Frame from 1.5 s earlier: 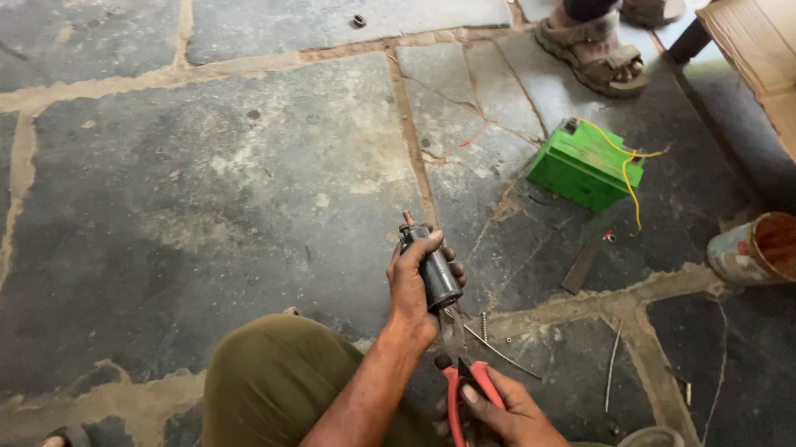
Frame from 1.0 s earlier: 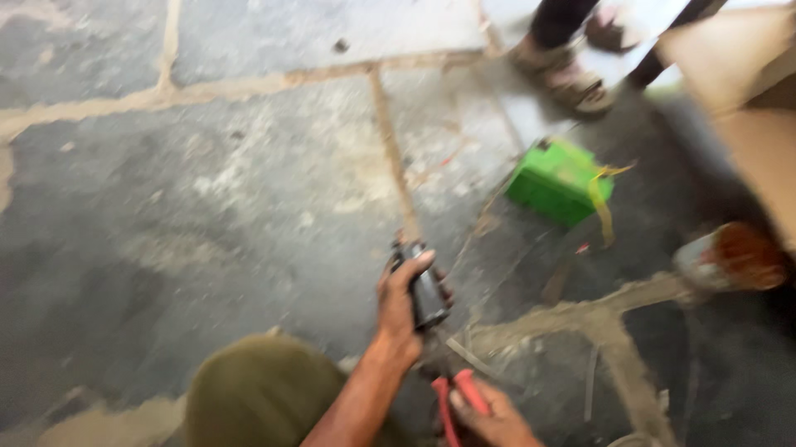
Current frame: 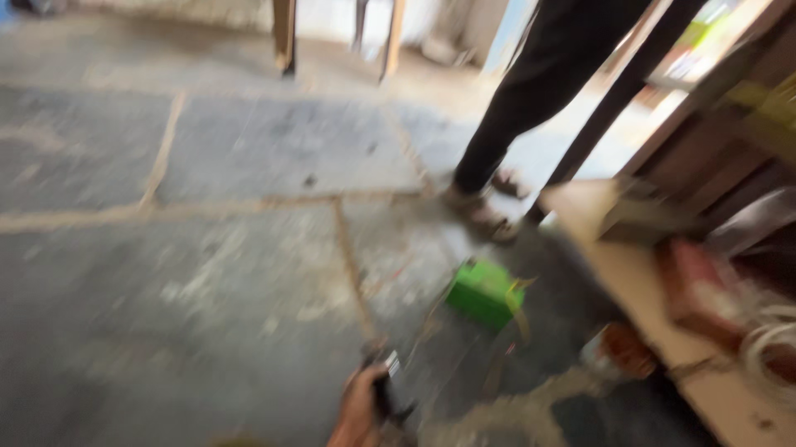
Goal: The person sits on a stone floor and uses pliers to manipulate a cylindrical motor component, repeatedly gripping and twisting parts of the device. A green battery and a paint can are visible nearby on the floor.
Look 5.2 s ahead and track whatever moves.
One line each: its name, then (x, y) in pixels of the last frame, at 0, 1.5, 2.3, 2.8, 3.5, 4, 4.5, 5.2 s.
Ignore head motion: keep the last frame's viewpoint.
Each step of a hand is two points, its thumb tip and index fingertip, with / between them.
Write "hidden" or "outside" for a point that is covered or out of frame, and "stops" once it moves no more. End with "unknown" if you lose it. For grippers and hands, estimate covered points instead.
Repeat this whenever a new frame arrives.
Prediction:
dark grey cylindrical starter solenoid: (383, 387) (379, 379) (378, 379) (361, 371) (403, 382) (407, 386) (408, 392) (404, 393)
red-handled pliers: hidden outside outside (454, 440) (446, 437) (450, 430) (452, 438) (442, 443)
left hand: (389, 352)/(392, 348) (362, 351)/(382, 352) (383, 352)/(382, 354) (345, 347)/(364, 357) (426, 404)/(410, 363) (423, 402)/(413, 362) (427, 414)/(421, 365) (417, 402)/(408, 376)
right hand: (427, 442)/(424, 431) outside outside outside outside/(457, 401) outside/(461, 398) outside/(452, 399) outside/(453, 414)

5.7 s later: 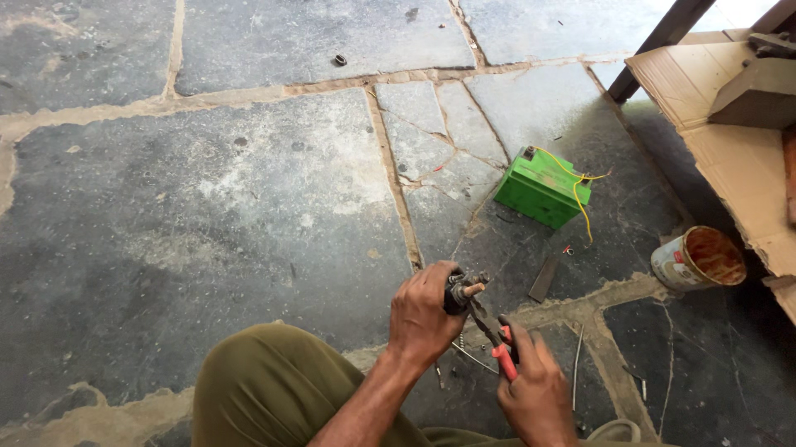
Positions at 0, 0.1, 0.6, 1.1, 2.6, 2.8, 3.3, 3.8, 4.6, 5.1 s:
dark grey cylindrical starter solenoid: (458, 293) (458, 293) (452, 284) (444, 295) (477, 299) (473, 304) (470, 305) (468, 299) (464, 297) (472, 311)
red-handled pliers: (499, 341) (498, 342) (492, 337) (517, 327) (535, 339) (527, 344) (517, 347) (512, 345) (508, 342) (524, 349)
left hand: (469, 293)/(454, 268) (463, 294)/(452, 266) (468, 290)/(450, 265) (470, 274)/(455, 272) (507, 332)/(501, 283) (499, 340)/(501, 296) (493, 336)/(489, 302) (481, 324)/(475, 286) (487, 315)/(471, 285) (490, 340)/(488, 308)
right hand: (510, 370)/(511, 317) (508, 370)/(509, 317) (491, 350)/(503, 317) (512, 336)/(498, 327) (539, 363)/(539, 303) (533, 365)/(531, 304) (519, 369)/(525, 317) (514, 365)/(522, 328) (503, 352)/(510, 319) (528, 364)/(521, 305)

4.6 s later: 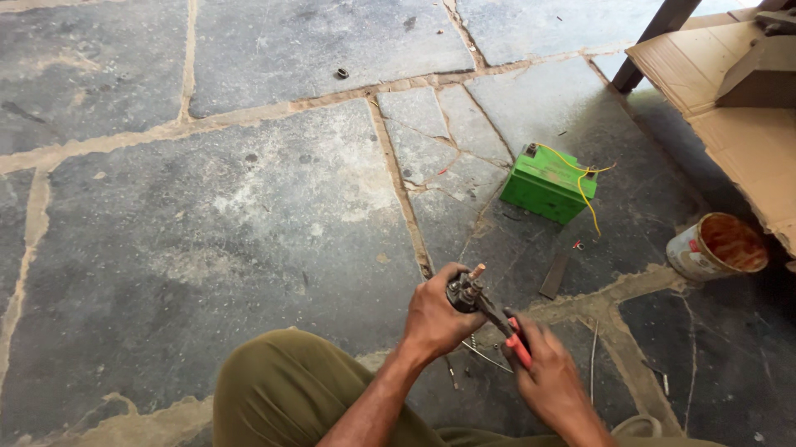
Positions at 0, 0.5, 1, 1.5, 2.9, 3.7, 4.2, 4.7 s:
dark grey cylindrical starter solenoid: (464, 292) (471, 305) (472, 306) (470, 303) (463, 303) (463, 294) (453, 285) (461, 294)
red-handled pliers: (511, 334) (527, 340) (526, 342) (519, 347) (506, 346) (534, 316) (514, 331) (518, 329)
left hand: (486, 308)/(470, 280) (490, 332)/(488, 301) (488, 334)/(483, 302) (483, 330)/(477, 297) (456, 307)/(457, 287) (473, 285)/(464, 277) (482, 296)/(463, 281) (487, 303)/(466, 280)
right hand: (507, 344)/(512, 312) (532, 355)/(521, 297) (532, 357)/(525, 302) (521, 358)/(525, 321) (510, 361)/(511, 332) (525, 323)/(515, 319) (511, 337)/(517, 294) (528, 340)/(519, 293)

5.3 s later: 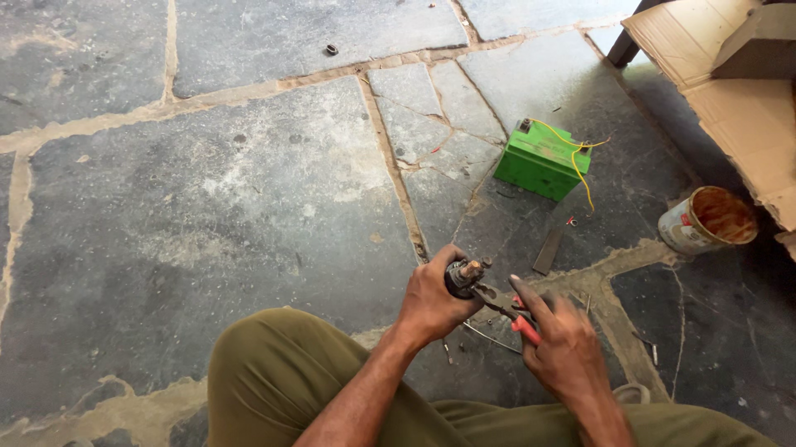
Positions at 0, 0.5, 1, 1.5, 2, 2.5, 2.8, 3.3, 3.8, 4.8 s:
dark grey cylindrical starter solenoid: (461, 278) (464, 280) (459, 277) (420, 278) (429, 279) (432, 283) (427, 281) (417, 268) (429, 254) (423, 260)
red-handled pliers: (517, 318) (515, 321) (509, 318) (534, 319) stops
small metal coil spring: (469, 313) (469, 313) (469, 313) (469, 313) hidden hidden hidden (477, 306) (464, 292) (456, 293)
left hand: (483, 293)/(468, 268) (478, 291)/(461, 265) (473, 276)/(453, 264) (423, 247)/(422, 259) (432, 249)/(431, 259) (432, 252)/(435, 260) (421, 247)/(426, 258) (423, 244)/(407, 248) (437, 234)/(428, 226) (408, 224)/(417, 230)
right hand: (527, 330)/(514, 276) (527, 337)/(512, 285) (520, 335)/(509, 283) (530, 337)/(554, 321) (497, 337)/(466, 297) (495, 334)/(484, 317) (502, 340)/(489, 317) (487, 302)/(492, 298) (484, 299)/(478, 298) (472, 302)/(464, 298)

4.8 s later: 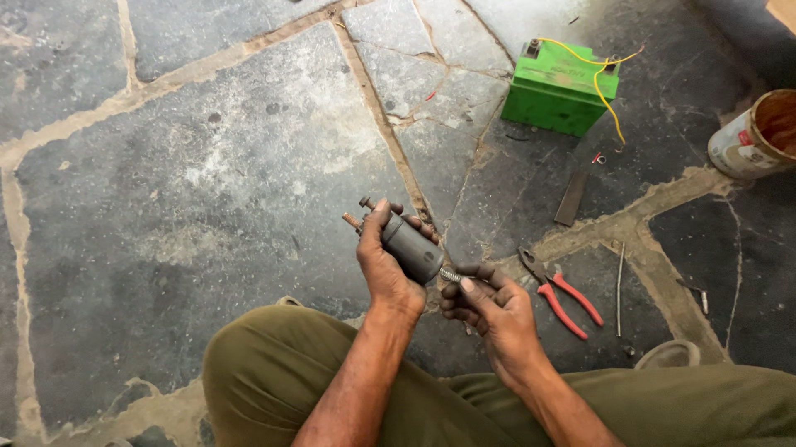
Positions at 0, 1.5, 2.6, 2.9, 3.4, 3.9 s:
dark grey cylindrical starter solenoid: (405, 245) (412, 251) (421, 254) (418, 253) stops
left hand: (382, 206)/(396, 210) (389, 212)/(405, 221) (397, 215)/(414, 226) (392, 214)/(410, 226) (376, 211)/(402, 223) (378, 213)/(403, 226)
right hand: (469, 283)/(461, 277) (469, 280)/(464, 273) (454, 289)/(456, 280) (454, 289)/(457, 280) (504, 316)/(486, 296) (475, 304)/(472, 289)

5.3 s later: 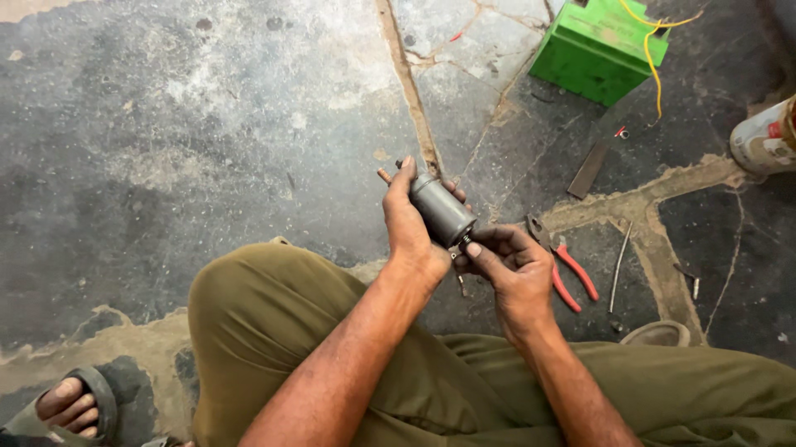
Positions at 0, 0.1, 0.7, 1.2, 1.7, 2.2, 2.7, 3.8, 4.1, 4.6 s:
small metal coil spring: (466, 240) (468, 240) (470, 239) (467, 236) (462, 225) (459, 228) (455, 227) (464, 231) (466, 239) hidden
left hand: (407, 157)/(434, 179) (407, 157)/(434, 178) (411, 157)/(436, 179) (405, 162)/(435, 181) (393, 159)/(425, 173) (392, 161)/(424, 177) (387, 162)/(416, 175) (401, 163)/(434, 179) (410, 161)/(430, 177) (433, 157)/(438, 164)
right hand: (475, 246)/(478, 234) (473, 246)/(476, 234) (473, 248)/(479, 235) (481, 243)/(477, 236) (560, 239)/(556, 223) (527, 273)/(530, 268) (467, 245)/(476, 234) (467, 242)/(474, 229) (470, 243)/(479, 233) (472, 240)/(466, 232)

